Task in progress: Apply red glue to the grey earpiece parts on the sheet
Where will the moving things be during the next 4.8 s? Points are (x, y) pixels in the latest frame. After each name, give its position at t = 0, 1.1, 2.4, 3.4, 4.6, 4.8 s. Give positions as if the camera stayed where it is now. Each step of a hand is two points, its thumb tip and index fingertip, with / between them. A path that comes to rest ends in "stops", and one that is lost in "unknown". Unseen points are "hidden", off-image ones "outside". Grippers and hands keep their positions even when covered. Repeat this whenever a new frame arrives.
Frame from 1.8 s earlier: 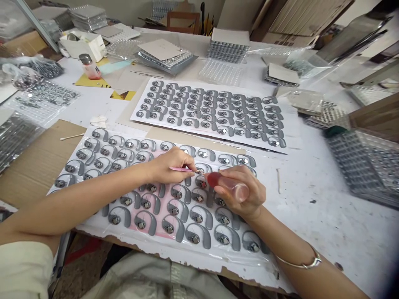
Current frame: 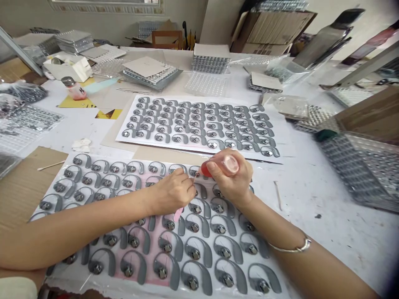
red glue squeeze bottle: (219, 165) (221, 168) (233, 171) (226, 174) (224, 177) (224, 177)
pink tweezers: (182, 206) (182, 206) (181, 200) (181, 198) (179, 181) (178, 177)
left hand: (190, 186)/(187, 193) (192, 186)/(188, 192) (194, 186)/(186, 192) (192, 186)/(186, 191) (189, 181)/(192, 184) (189, 178)/(191, 181)
right hand: (207, 160)/(216, 162) (209, 163)/(217, 163) (219, 165)/(228, 167) (211, 169)/(222, 169) (212, 173)/(218, 172) (211, 173)/(217, 172)

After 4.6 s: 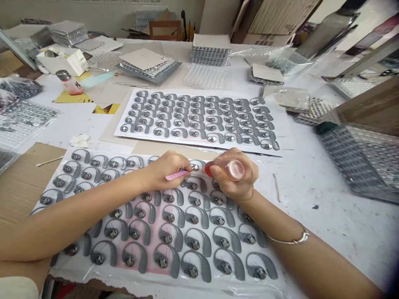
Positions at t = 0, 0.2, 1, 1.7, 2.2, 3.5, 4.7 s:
red glue squeeze bottle: (224, 169) (223, 170) (221, 171) (221, 170) (219, 169) (273, 149) (269, 154)
pink tweezers: (179, 174) (178, 171) (177, 164) (177, 160) (177, 159) (206, 196) (210, 206)
left hand: (188, 174)/(192, 177) (188, 172)/(190, 175) (189, 170)/(190, 171) (189, 168)/(190, 168) (189, 167)/(189, 167) (215, 186)/(214, 189) (219, 187)/(215, 192)
right hand: (211, 166)/(218, 165) (210, 166)/(216, 165) (208, 168)/(213, 166) (209, 168)/(216, 164) (207, 168)/(215, 162) (277, 135)/(265, 147) (275, 139)/(264, 154)

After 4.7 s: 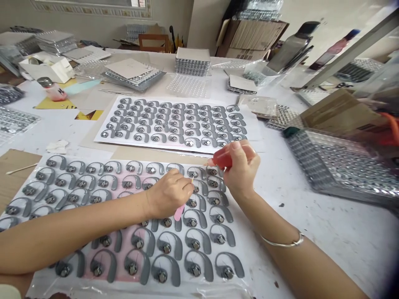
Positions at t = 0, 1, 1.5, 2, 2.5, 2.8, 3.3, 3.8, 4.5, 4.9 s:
red glue squeeze bottle: (229, 155) (212, 168) (213, 167) (214, 168) (214, 169) (214, 169) (216, 169) (234, 177) (228, 180) (226, 182)
pink tweezers: (181, 206) (183, 210) (182, 210) (182, 210) (182, 209) (182, 208) (182, 204) (180, 196) stops
right hand: (232, 142)/(226, 156) (199, 163)/(206, 166) (200, 164)/(207, 166) (202, 163)/(207, 166) (201, 164)/(207, 167) (202, 165)/(207, 167) (204, 164)/(210, 166) (221, 174)/(231, 164) (215, 176)/(220, 171) (212, 178)/(219, 173)

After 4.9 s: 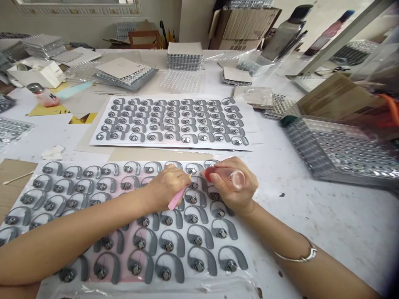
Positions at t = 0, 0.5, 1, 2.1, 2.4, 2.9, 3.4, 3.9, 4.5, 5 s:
red glue squeeze bottle: (224, 176) (223, 175) (223, 178) (221, 181) (223, 179) (223, 179) (219, 180) (218, 180) (255, 172) (221, 186)
pink tweezers: (179, 195) (179, 195) (179, 192) (176, 178) (177, 178) (176, 178) (175, 177) (175, 176) (172, 195) (175, 220)
left hand: (185, 184)/(188, 188) (185, 185)/(187, 188) (185, 183)/(189, 187) (187, 178)/(188, 181) (187, 178)/(189, 180) (186, 178)/(189, 180) (186, 178)/(188, 179) (186, 178)/(189, 179) (184, 189)/(187, 191) (188, 199)/(184, 205)
right hand: (210, 173)/(217, 168) (209, 173)/(216, 167) (208, 174)/(214, 170) (207, 176)/(212, 172) (208, 176)/(213, 171) (209, 177)/(214, 171) (207, 176)/(210, 172) (205, 176)/(209, 171) (267, 162)/(243, 172) (210, 184)/(214, 177)

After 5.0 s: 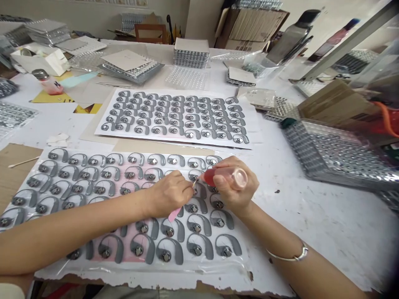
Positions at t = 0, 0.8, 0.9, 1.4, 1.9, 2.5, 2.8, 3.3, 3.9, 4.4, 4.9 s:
pink tweezers: (178, 208) (180, 210) (180, 210) (179, 210) (180, 210) (180, 206) (180, 203) (180, 196) (180, 196) (180, 195) (179, 184)
left hand: (191, 190)/(186, 196) (190, 190)/(185, 196) (191, 191)/(186, 196) (191, 190)/(187, 196) (190, 190)/(186, 196) (190, 191)/(185, 196) (188, 191)/(187, 195) (187, 189)/(191, 192) (188, 189)/(192, 192) (188, 188)/(192, 192) (191, 184)/(192, 188)
right hand: (214, 175)/(218, 169) (207, 175)/(212, 171) (209, 176)/(213, 171) (209, 175)/(213, 171) (210, 175)/(213, 174) (211, 174)/(214, 176) (213, 177)/(217, 174) (215, 176)/(217, 178) (213, 176)/(217, 178) (212, 177)/(218, 175) (212, 179)/(216, 179)

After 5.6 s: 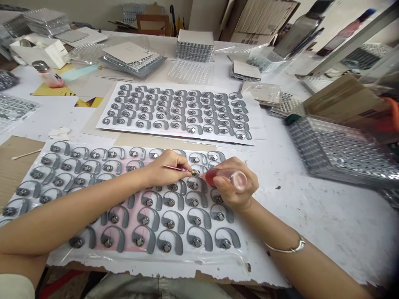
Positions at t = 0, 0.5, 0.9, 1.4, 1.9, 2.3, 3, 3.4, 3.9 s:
red glue squeeze bottle: (226, 178) (226, 180) (224, 179) (226, 176) (277, 175) (290, 176) (247, 185) (222, 187) (220, 186)
pink tweezers: (178, 169) (178, 164) (178, 163) (178, 162) (169, 176) (171, 181) (173, 210) (172, 225) (172, 225)
left hand: (191, 175)/(193, 175) (191, 174)/(192, 173) (192, 173)/(192, 171) (193, 172)/(192, 171) (185, 175)/(187, 174) (184, 182)/(186, 182) (183, 199)/(190, 201) (187, 200)/(181, 206) (186, 199)/(181, 206)
right hand: (214, 176)/(216, 173) (216, 178)/(219, 170) (214, 177)/(215, 173) (219, 173)/(219, 170) (295, 161)/(265, 176) (309, 164)/(278, 176) (243, 177)/(238, 179) (210, 183)/(216, 179) (207, 183)/(212, 180)

